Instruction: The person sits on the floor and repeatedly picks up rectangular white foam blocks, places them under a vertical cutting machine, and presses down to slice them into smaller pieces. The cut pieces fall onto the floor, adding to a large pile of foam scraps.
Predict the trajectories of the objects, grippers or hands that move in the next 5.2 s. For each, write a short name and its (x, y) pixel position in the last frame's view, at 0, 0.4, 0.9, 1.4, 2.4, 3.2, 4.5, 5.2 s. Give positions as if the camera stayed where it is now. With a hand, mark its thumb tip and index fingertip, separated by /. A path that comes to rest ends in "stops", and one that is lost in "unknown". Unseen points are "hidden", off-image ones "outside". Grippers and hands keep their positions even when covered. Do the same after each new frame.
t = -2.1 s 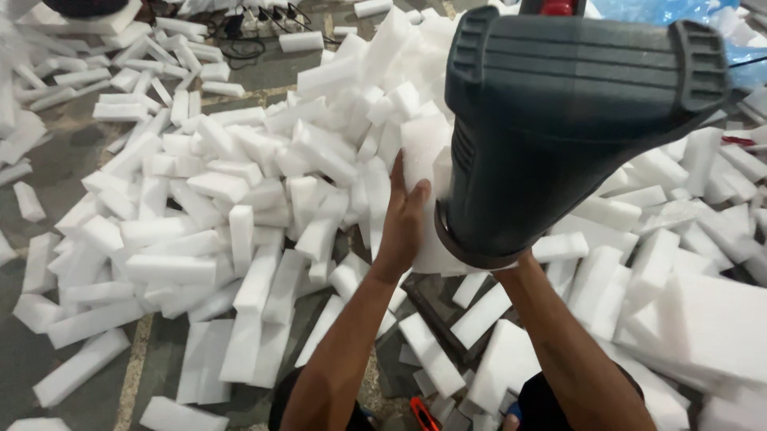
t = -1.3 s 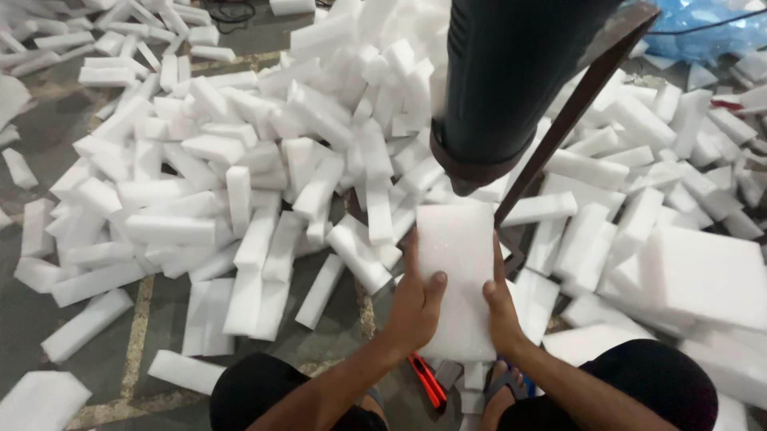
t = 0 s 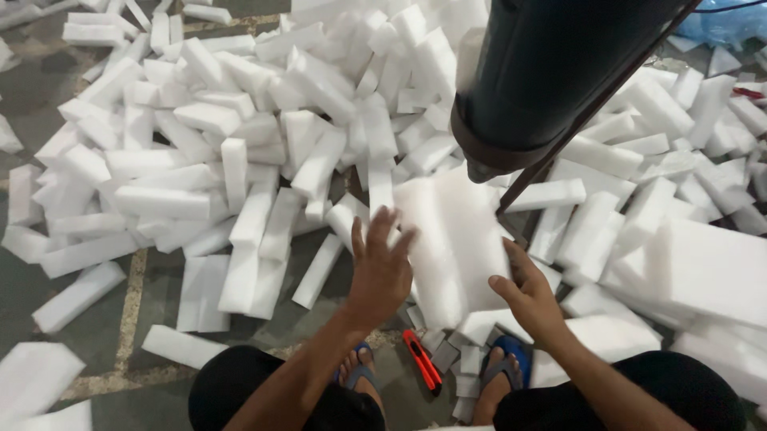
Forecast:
joined white foam block: (453, 249) (464, 196) (415, 211) hidden hidden hidden hidden hidden
narrow white foam block: (421, 287) (421, 287) (421, 287) (421, 287) (420, 304) (471, 310) (454, 290) (454, 290)
wide white foam slab: hidden hidden hidden hidden outside outside (495, 292) (498, 293)
left hand: (413, 264)/(422, 233) (427, 192)/(413, 160) (397, 218)/(378, 181) (4, 267)/outside (417, 311)/(436, 296) (465, 299)/(462, 248) (448, 274)/(428, 230) (448, 275)/(426, 231)
right hand: (492, 282)/(500, 242) (527, 215)/(521, 194) (459, 204)/(470, 185) unknown

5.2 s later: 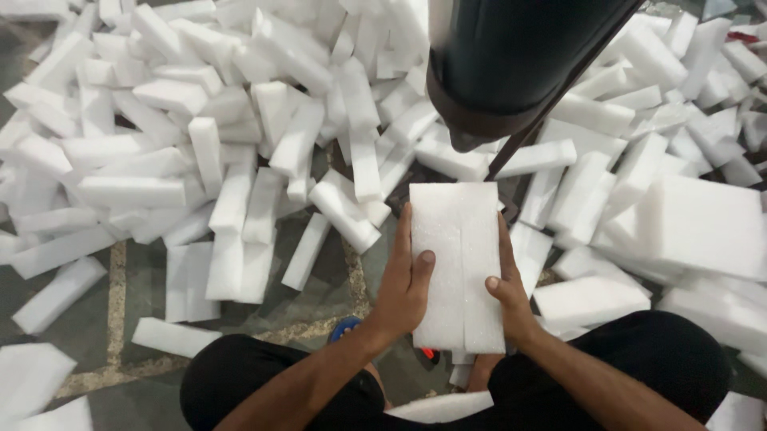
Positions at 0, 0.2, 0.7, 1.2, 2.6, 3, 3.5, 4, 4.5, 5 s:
narrow white foam block: (436, 266) (436, 256) (430, 137) (422, 77) (502, 305) (467, 305) (440, 210) (461, 262) (433, 251) (426, 164)
wide white foam slab: (482, 266) (489, 258) (487, 186) (481, 166) (514, 215) (482, 223) (484, 214) (486, 206) (480, 226) (479, 185)
left hand: (429, 252)/(406, 207) (423, 237)/(405, 197) (409, 122)/(389, 86) (404, 76)/(383, 41) (493, 303)/(462, 228) (458, 269)/(438, 223) (433, 161)/(420, 131) (465, 256)/(447, 200) (438, 288)/(465, 278) (425, 184)/(405, 146)
right hand: (488, 281)/(495, 218) (502, 269)/(497, 230) (500, 145)/(475, 148) (489, 97)/(478, 93) (524, 258)/(524, 206) (492, 263)/(485, 213) (485, 153)/(461, 154) (506, 239)/(497, 183) (507, 271)/(504, 211) (517, 185)/(507, 162)

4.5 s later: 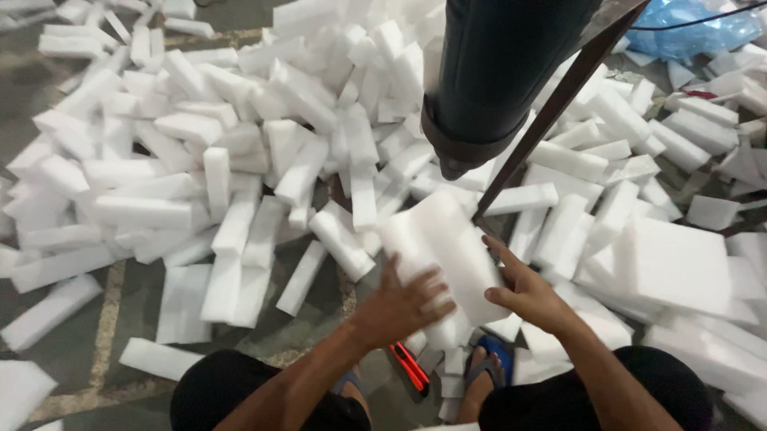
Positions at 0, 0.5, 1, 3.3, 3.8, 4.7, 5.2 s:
narrow white foam block: (419, 269) (413, 195) (404, 226) hidden hidden hidden hidden
wide white foam slab: (465, 254) (463, 215) (437, 221) hidden hidden hidden hidden
narrow white foam block: hidden hidden hidden (302, 217) (343, 264) (401, 327) (403, 333)
wide white foam slab: hidden hidden hidden hidden hidden outside (762, 348)
left hand: (425, 311)/(450, 301) (415, 212)/(398, 179) (397, 252)/(375, 226) (310, 244)/(301, 244) (325, 279)/(338, 249) (388, 336)/(383, 314) (395, 338)/(400, 317)
right hand: (489, 296)/(487, 242) (496, 216)/(488, 197) (453, 239)/(460, 220) unknown

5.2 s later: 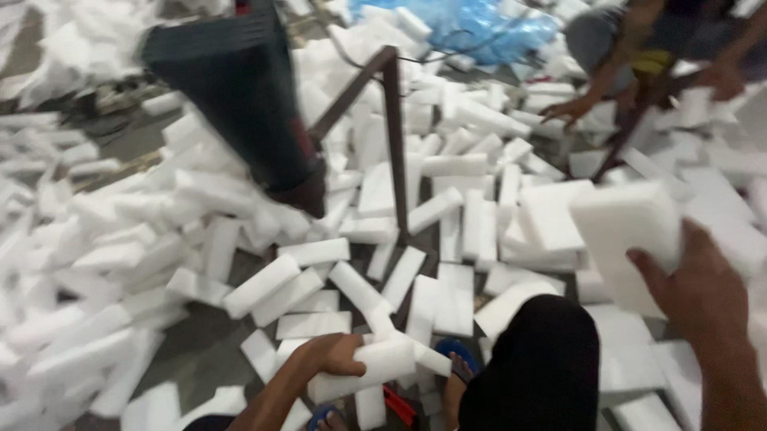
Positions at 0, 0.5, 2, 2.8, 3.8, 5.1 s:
narrow white foam block: (366, 365) (388, 322) (362, 319) (351, 310) (338, 269) (334, 262)
wide white foam slab: (626, 245) (572, 217) (395, 308) (380, 297) (384, 259) (364, 258)
left hand: (357, 372)/(360, 351) (365, 348)/(367, 313) (348, 309)/(324, 277) (335, 299)/(315, 273) (307, 242)/(297, 224) (310, 248)/(291, 226)
right hand: (632, 260)/(680, 233) (537, 183)/(525, 175) (395, 298)/(397, 266) (383, 288)/(386, 263) (397, 243)/(391, 255) (361, 244)/(364, 227)

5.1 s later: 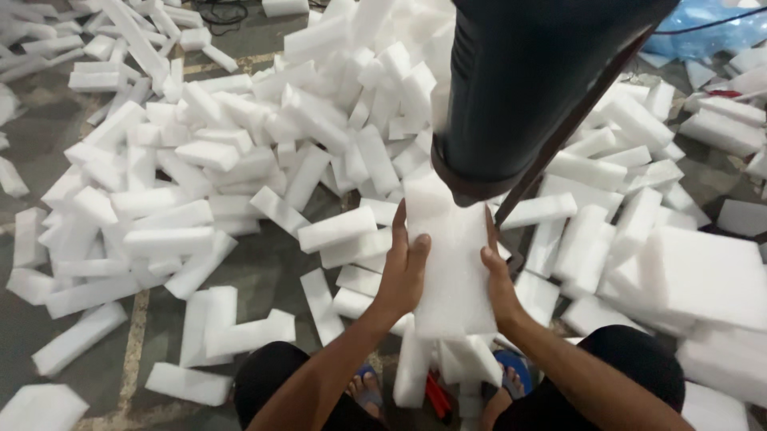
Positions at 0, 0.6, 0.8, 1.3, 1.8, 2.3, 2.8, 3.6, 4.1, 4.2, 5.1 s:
narrow white foam block: (441, 257) (460, 339) (477, 352) (469, 365) (436, 322) (436, 356) (448, 325) (420, 284) hidden hidden hidden
wide white foam slab: (477, 266) (489, 265) (507, 268) (502, 318) (472, 322) (464, 363) (489, 324) (446, 285) hidden hidden hidden
stack of white foam strips: hidden hidden hidden hidden hidden hidden hidden hidden (360, 329) (355, 329) (303, 382)
thin white foam strip: hidden hidden hidden hidden hidden hidden hidden (475, 360) (484, 309) (486, 279) (486, 279)
short white foam strip: (412, 369) (412, 369) (412, 369) (412, 369) (412, 369) (412, 369) (412, 369) (412, 369) (412, 369) (412, 369) (384, 343)
left hand: (425, 237)/(407, 201) (445, 334)/(420, 281) (456, 346)/(431, 291) (465, 377)/(444, 310) (410, 276)/(401, 246) (415, 278)/(411, 265) (441, 297)/(423, 253) (414, 281)/(397, 240) (357, 323)/(356, 290) (350, 328)/(348, 299) (319, 367)/(316, 345)
right hand: (482, 252)/(479, 224) (487, 353)/(491, 291) (522, 328)/(512, 267) (516, 399)/(528, 307) (488, 387)/(478, 300) (463, 397)/(477, 329) (496, 336)/(474, 310) (468, 281)/(457, 277) (477, 312)/(468, 289) (455, 343)/(456, 333) (385, 357)/(389, 345)

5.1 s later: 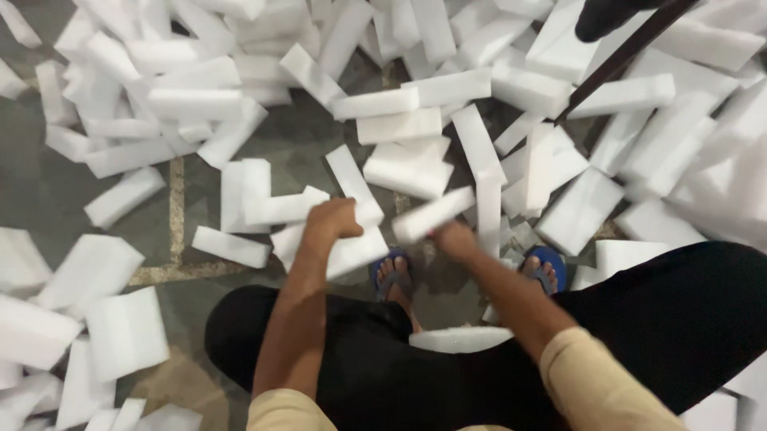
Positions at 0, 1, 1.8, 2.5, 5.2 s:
red utility knife: hidden (456, 219) (469, 226) (446, 234) (471, 281)
stack of white foam strips: (342, 248) (403, 241) (391, 217) (391, 215) hidden
short white foam strip: (433, 214) (418, 246) (422, 219) (430, 205) hidden
left hand: (358, 236)/(354, 216) (423, 211)/(426, 189) (413, 238)/(413, 181) (413, 237)/(412, 181) (120, 141)/(27, 135)
right hand: (423, 234)/(427, 224) (432, 214)/(436, 223) (462, 232)/(471, 211) (448, 261)/(444, 226) (568, 163)/(575, 124)

